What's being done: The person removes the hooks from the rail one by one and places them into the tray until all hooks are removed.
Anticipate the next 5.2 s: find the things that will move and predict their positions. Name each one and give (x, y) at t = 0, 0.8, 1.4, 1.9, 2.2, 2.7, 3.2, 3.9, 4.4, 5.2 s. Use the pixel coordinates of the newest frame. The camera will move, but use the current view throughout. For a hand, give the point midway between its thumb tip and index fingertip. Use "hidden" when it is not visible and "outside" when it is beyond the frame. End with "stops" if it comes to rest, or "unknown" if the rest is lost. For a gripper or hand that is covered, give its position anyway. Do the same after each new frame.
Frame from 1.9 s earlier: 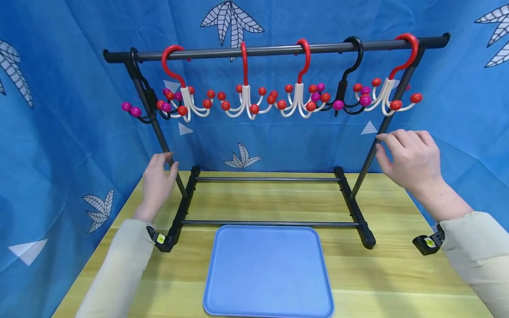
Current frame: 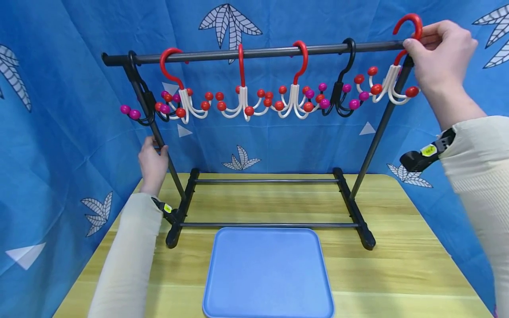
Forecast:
red and white multi-prong hook: (392, 78) (404, 76) (379, 126) (350, 165) (337, 180) (319, 212) (309, 231) (302, 240) stops
right hand: (411, 36) (436, 27) (400, 91) (366, 142) (351, 163) (328, 199) (317, 223) (311, 235) (324, 203) (349, 96)

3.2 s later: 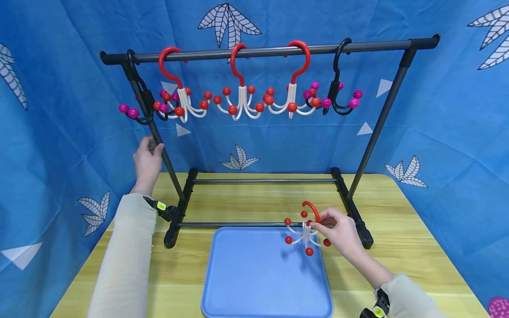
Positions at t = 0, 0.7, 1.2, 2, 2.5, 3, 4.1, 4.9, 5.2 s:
red and white multi-prong hook: (306, 231) (299, 239) stops
black multi-prong hook with magenta balls: (334, 90) (334, 90) (334, 90) (334, 90) (334, 90) (336, 90) (348, 94) (317, 155) (303, 174)
right hand: (314, 223) (309, 235) (321, 203) (347, 97) (346, 59) (333, 57) (350, 56) (315, 130) (301, 155)

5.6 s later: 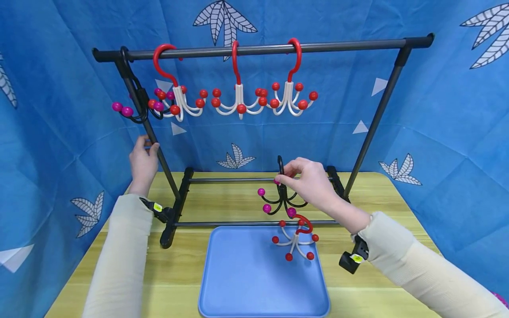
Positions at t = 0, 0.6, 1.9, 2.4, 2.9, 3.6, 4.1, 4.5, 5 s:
black multi-prong hook with magenta balls: (282, 191) (268, 216) (269, 240) stops
red and white multi-prong hook: (288, 91) (288, 91) (288, 91) (288, 91) (288, 91) (288, 91) (288, 91) (290, 92) (292, 81)
right hand: (280, 178) (264, 203) (264, 232) (267, 236) (281, 186) (301, 80) (294, 65) (289, 62) (293, 49)

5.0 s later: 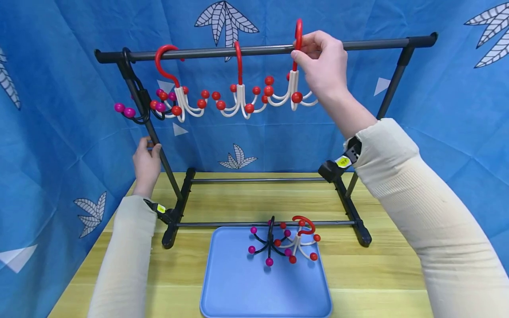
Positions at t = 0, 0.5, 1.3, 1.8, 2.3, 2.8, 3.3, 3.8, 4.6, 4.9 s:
red and white multi-prong hook: (293, 81) (291, 112) (258, 178) (242, 213) (235, 239) (240, 244) stops
left hand: (159, 140) (159, 141) (159, 140) (159, 141) (160, 141) (159, 141) (160, 141) (155, 139) (133, 91) (165, 77)
right hand: (295, 49) (291, 83) (254, 158) (238, 198) (233, 226) (237, 235) (241, 240) (273, 191) (374, 132) (378, 127)

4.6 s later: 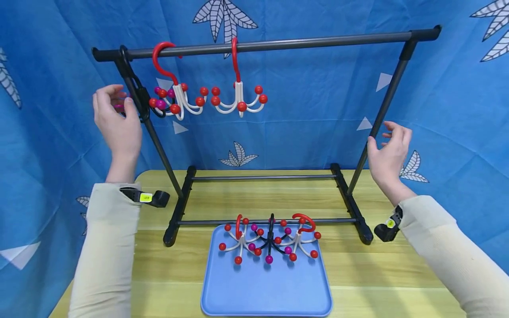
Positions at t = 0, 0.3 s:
left hand: (130, 90) (162, 75)

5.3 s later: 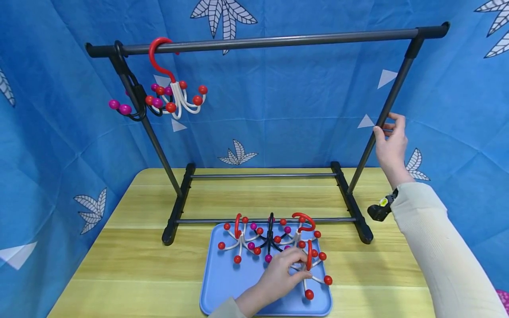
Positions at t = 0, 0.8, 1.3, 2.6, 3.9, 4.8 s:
red and white multi-prong hook: (176, 91) (176, 91) (176, 91) (176, 90) (204, 100) (225, 154)
left hand: (312, 269) (253, 195) (201, 132) (158, 50) (185, 55) (211, 120)

